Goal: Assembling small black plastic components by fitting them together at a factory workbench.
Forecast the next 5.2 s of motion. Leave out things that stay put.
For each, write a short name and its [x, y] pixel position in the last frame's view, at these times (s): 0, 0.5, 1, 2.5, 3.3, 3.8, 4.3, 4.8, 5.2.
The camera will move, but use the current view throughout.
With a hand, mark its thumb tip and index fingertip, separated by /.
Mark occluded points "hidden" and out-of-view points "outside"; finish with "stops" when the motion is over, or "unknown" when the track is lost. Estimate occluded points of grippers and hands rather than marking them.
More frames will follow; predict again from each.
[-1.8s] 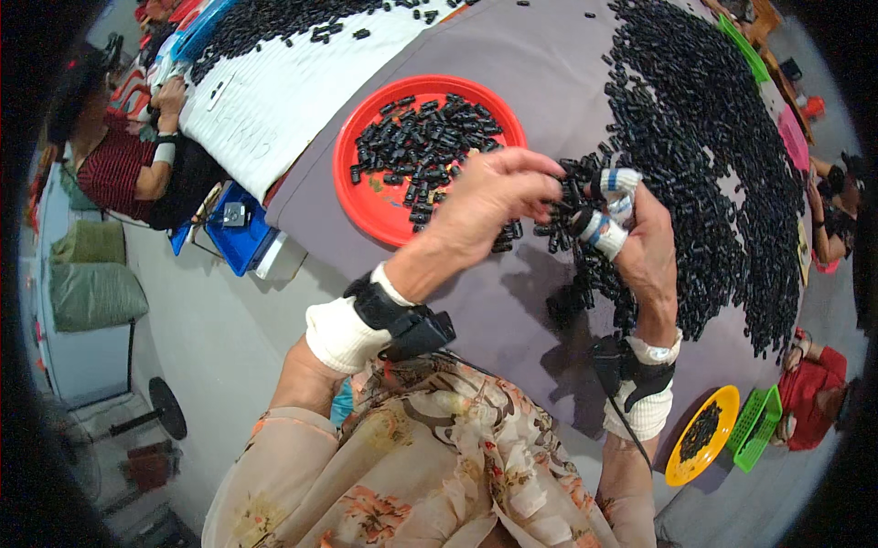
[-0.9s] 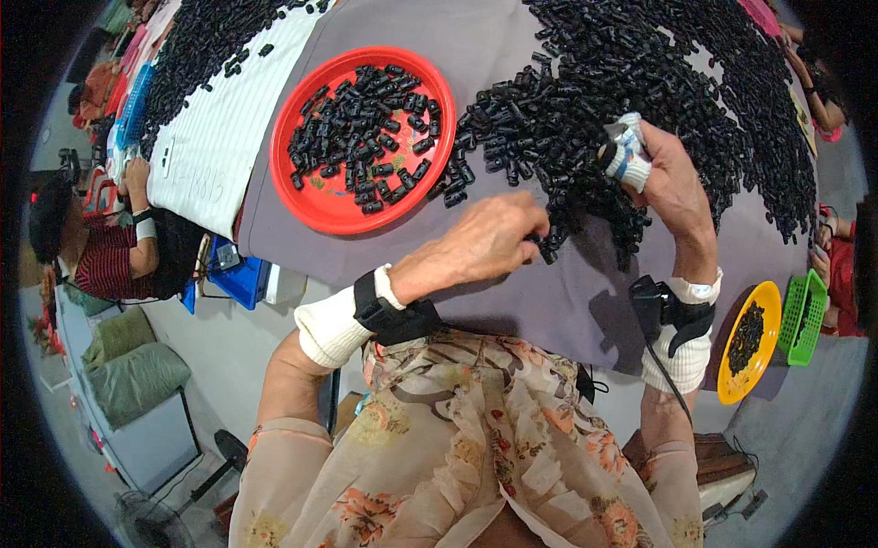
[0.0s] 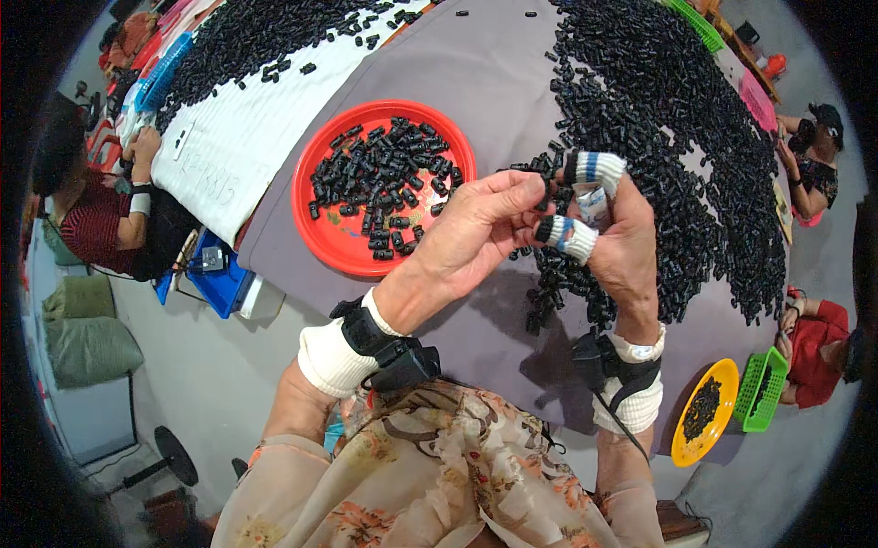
small tape-wrapped trimming knife: [591, 204] [597, 205] [595, 204] [553, 198] [560, 202] [553, 204] [575, 206] [559, 216] [556, 213]
small black plastic part: [546, 196] [560, 197] [553, 199] [531, 205] [534, 204] [533, 209] stops
left hand: [526, 178]/[546, 188] [541, 194]/[557, 197] [533, 190]/[554, 189] [519, 185]/[539, 178] [526, 186]/[543, 183] [522, 192]/[538, 185] [517, 188]/[535, 177] [529, 216]/[531, 191] [520, 217]/[525, 197]
right hand: [540, 223]/[563, 181] [544, 230]/[566, 180] [548, 224]/[564, 175] [517, 234]/[547, 216] [519, 235]/[543, 218] [515, 241]/[541, 216] [528, 231]/[550, 187] [525, 239]/[533, 193] [522, 237]/[532, 197]

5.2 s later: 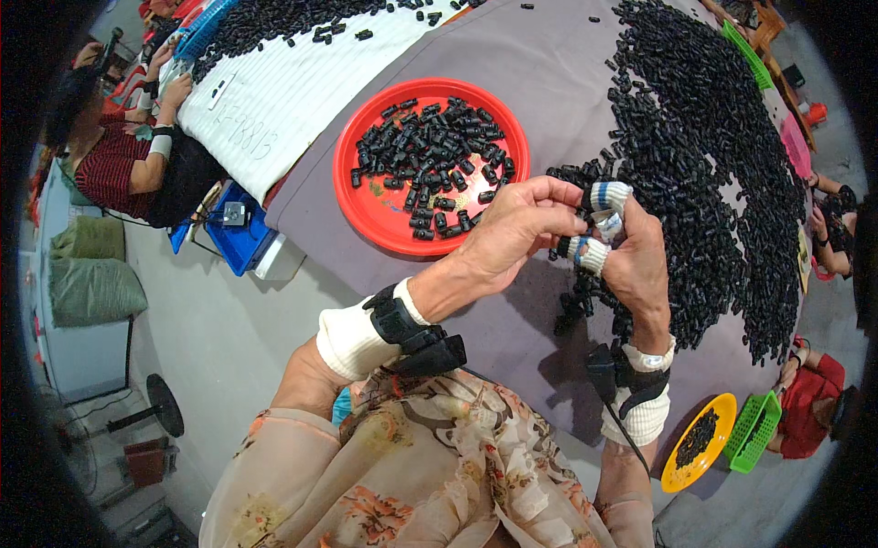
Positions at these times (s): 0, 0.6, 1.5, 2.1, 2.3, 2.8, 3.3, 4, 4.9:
small tape-wrapped trimming knife: [608, 223] [597, 226] [636, 213] [667, 241] [663, 247] [660, 242] [664, 231] [587, 257] [608, 259]
bunch of black plastic parts: hidden hidden hidden hidden hidden hidden [633, 236] [562, 287] [576, 297]
left hand: [574, 221]/[580, 202] [566, 223]/[577, 203] [486, 166]/[488, 145] [574, 318]/[569, 289] [558, 288]/[556, 271] [556, 282]/[561, 263] [625, 224]/[623, 193] [565, 235]/[597, 227] [534, 271]/[546, 259]
right hand: [572, 241]/[588, 203] [568, 242]/[582, 207] [599, 223]/[611, 201] [637, 245]/[642, 236] [638, 256]/[640, 246] [635, 255]/[637, 245] [654, 243]/[659, 231] [578, 279]/[583, 272] [597, 276]/[599, 269]

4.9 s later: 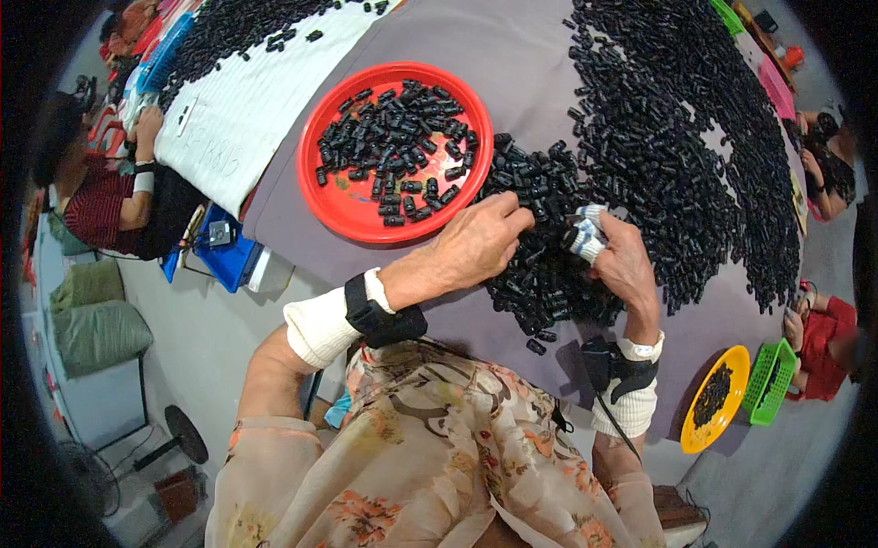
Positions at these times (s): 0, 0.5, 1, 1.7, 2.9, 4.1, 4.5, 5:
small tape-wrapped trimming knife: [590, 219] [621, 159] [618, 166] [615, 153] [589, 159] [605, 161] [607, 151] [594, 150]
small black plastic part: hidden [548, 176] [569, 158] [559, 134] [562, 159] [564, 154] [559, 141] [559, 143]
left hand: [513, 242]/[524, 227] [537, 164]/[553, 152] [552, 134]/[569, 122] [541, 127]/[562, 123] [549, 137]/[578, 134] [544, 133]/[562, 125] [537, 129]/[553, 115] [540, 126]/[560, 116]
right hand: [580, 239]/[582, 230] [598, 181]/[595, 175] [570, 191]/[576, 129] [564, 164]/[584, 139] [547, 196]/[574, 175] [556, 183]/[581, 157] [557, 171]/[579, 156] [550, 173]/[573, 161]

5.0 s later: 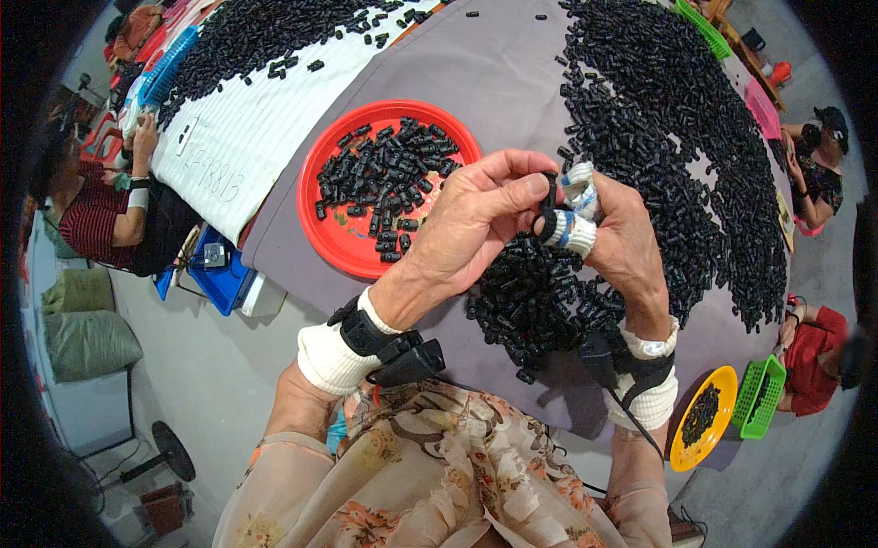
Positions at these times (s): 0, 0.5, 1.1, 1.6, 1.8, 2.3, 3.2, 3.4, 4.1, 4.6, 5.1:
small tape-wrapped trimming knife: [580, 196] [571, 190] [570, 195] [561, 197] [568, 194] [565, 197] [565, 199] [572, 192] [563, 190] [554, 198] [551, 197]
small black plastic part: [549, 190] [544, 190] [544, 197] [539, 198] [539, 196] [541, 200] [541, 201] [538, 198] [545, 203] [536, 203] [527, 203]
left hand: [531, 177]/[550, 165] [525, 171]/[553, 168] [531, 176]/[555, 174] [524, 180]/[546, 177] [524, 180]/[547, 175] [525, 184]/[548, 175] [528, 182]/[548, 178] [525, 182]/[546, 175] [522, 189]/[536, 181] unknown
right hand: [539, 219]/[561, 205] [534, 226]/[556, 210] [533, 233]/[557, 213] [528, 227]/[547, 209] [527, 232]/[554, 211] [525, 237]/[554, 214] [527, 237]/[554, 213] [530, 231]/[557, 209] [523, 227]/[546, 207] [522, 238]/[544, 215] [522, 231]/[542, 212]

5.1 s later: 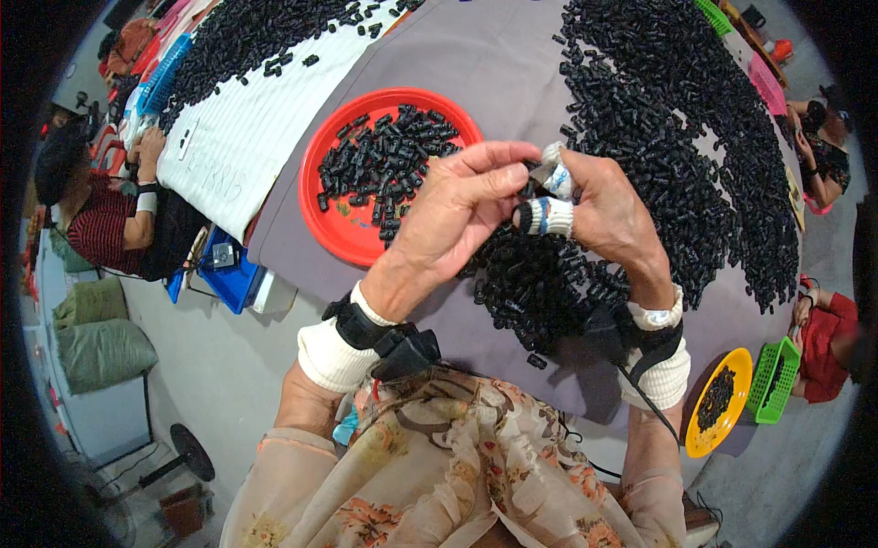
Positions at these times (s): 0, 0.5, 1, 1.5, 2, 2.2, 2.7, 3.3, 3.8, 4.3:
small tape-wrapped trimming knife: [554, 174] [624, 178] [602, 197] [625, 195] [637, 189] [639, 188] [634, 176] [612, 188] [610, 185] [616, 174]
small black plastic part: hidden hidden [523, 233] [573, 195] [580, 196] [584, 199] [579, 184] [576, 181] [570, 184] [554, 167]
left hand: [514, 164]/[531, 153] [492, 209]/[491, 194] [523, 246]/[517, 227] [564, 208]/[565, 184] [573, 205]/[574, 181] [566, 196]/[571, 182] [554, 185]/[574, 172] [556, 170]/[574, 162] [556, 167]/[573, 165] [532, 153]/[563, 150]
right hand: [526, 209]/[546, 190] [620, 209]/[606, 195] [591, 230]/[587, 215] [583, 216]/[589, 183] [593, 215]/[597, 175] [594, 210]/[598, 178] [584, 198]/[594, 164] [566, 210]/[582, 157] [565, 209]/[580, 153] [565, 200]/[585, 151]

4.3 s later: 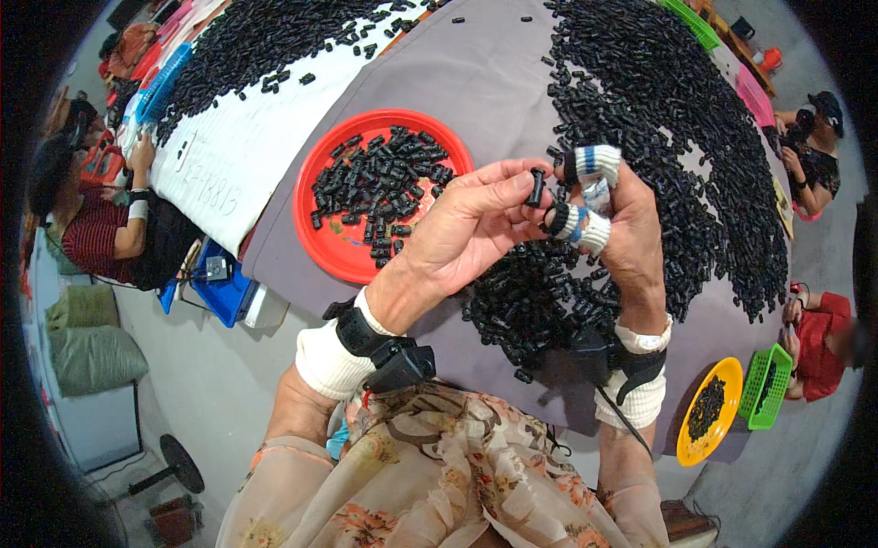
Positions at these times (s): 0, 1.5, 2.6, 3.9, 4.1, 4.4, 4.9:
small tape-wrapped trimming knife: [595, 193] [559, 193] [568, 196] [564, 196] [561, 198] [559, 198] [575, 196]
small black plastic part: [535, 188] [537, 200] [538, 200] [540, 204] [539, 206] [539, 206] [533, 198]
left hand: [514, 175]/[544, 171] [521, 182]/[546, 172] stops
right hand: [546, 219]/[566, 172] [523, 228]/[556, 210] [531, 235]/[548, 218] [523, 242]/[546, 216] [524, 243]/[547, 220] [523, 236]/[545, 214] [530, 228]/[542, 175]

